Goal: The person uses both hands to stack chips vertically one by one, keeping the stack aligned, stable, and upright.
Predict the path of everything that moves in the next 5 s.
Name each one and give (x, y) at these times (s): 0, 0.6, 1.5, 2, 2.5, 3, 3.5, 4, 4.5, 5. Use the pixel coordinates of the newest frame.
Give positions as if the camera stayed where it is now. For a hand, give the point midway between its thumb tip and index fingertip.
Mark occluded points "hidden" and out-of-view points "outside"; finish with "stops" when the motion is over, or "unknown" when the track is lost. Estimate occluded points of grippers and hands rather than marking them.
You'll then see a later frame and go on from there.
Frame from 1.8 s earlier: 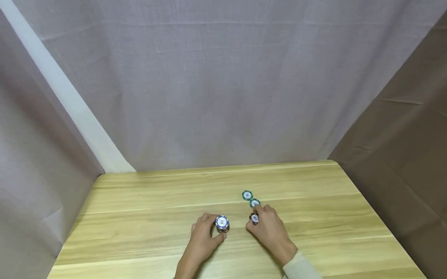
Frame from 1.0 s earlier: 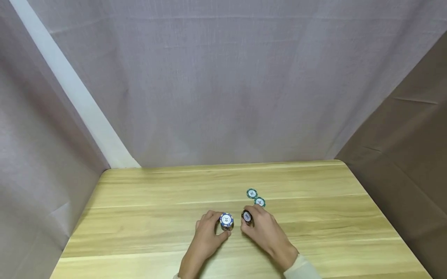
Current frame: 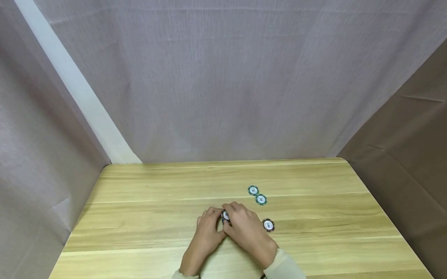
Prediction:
dark brown poker chip: (268, 225) (268, 225) (267, 224) (267, 226) (263, 228) (260, 231) (257, 234) (257, 234) (241, 217) (228, 215)
right hand: (233, 212) (233, 215) (270, 222) (272, 227) (268, 222) (263, 218) (256, 231) (263, 232) (244, 216) (232, 213)

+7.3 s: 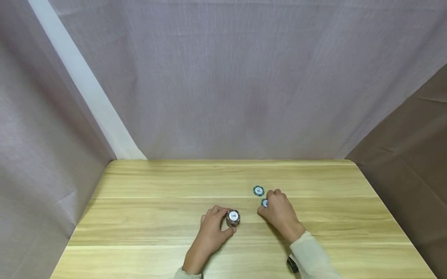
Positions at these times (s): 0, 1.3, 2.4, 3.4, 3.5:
green poker chip: (266, 203) (232, 216) (230, 217) (233, 215) (233, 215)
right hand: (274, 206) (238, 215) (234, 215) (262, 190) (262, 191)

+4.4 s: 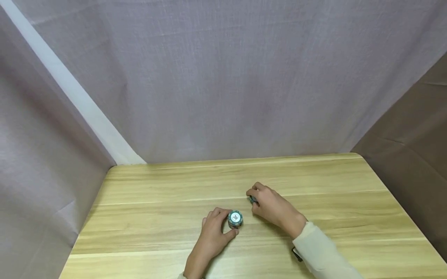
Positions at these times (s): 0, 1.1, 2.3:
green poker chip: (252, 199) (233, 220) (231, 221)
right hand: (258, 198) (239, 216) (238, 222)

